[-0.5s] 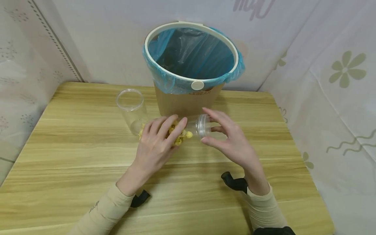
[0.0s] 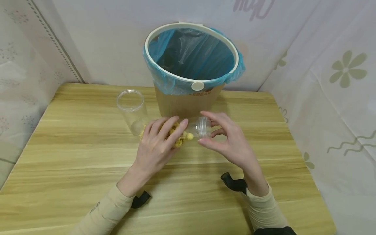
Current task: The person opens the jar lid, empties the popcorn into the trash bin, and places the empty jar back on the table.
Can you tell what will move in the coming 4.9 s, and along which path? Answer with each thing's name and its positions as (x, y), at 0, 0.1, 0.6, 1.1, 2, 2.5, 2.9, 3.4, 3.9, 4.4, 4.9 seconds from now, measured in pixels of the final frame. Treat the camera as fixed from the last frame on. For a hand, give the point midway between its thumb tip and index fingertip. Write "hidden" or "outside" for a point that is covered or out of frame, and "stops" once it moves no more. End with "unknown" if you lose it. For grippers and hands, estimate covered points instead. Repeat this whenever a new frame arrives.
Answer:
clear round screw lid: (205, 128) (204, 128) (202, 130) (208, 128) (214, 128) (208, 142) (208, 150) (208, 156) (207, 158) stops
yellow popcorn: (177, 136) (177, 136) (179, 140) (178, 138) (174, 134) (173, 133) (172, 132) (172, 132) (171, 132) stops
left hand: (179, 134) (179, 134) (180, 134) (178, 132) (173, 129) (172, 128) (171, 128) stops
right hand: (195, 128) (195, 129) (196, 133) (201, 130) (207, 127) (199, 143) (198, 151) (199, 158) (198, 162) (197, 160) (207, 136)

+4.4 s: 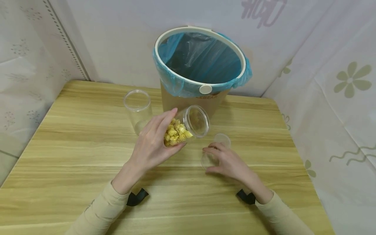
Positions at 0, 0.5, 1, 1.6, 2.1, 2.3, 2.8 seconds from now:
clear plastic jar: (183, 128) (182, 127) (182, 126) (171, 113) (156, 90) (155, 83) (153, 71)
yellow popcorn: (176, 133) (176, 132) (175, 132) (163, 121) (147, 101) (145, 94) (143, 81)
left hand: (175, 128) (175, 128) (174, 128) (161, 114) (147, 92) (145, 84) (143, 69)
right hand: (200, 162) (211, 139) (225, 117) (243, 92) (252, 71) (253, 66) (249, 56)

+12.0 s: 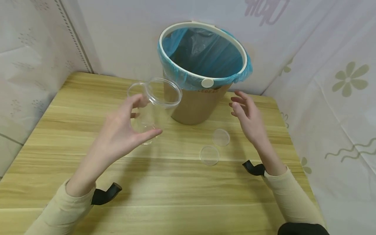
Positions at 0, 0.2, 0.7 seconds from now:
clear plastic jar: (154, 109) (157, 117) (163, 127)
left hand: (148, 116) (152, 121) (159, 130)
right hand: (230, 96) (226, 104) (211, 120)

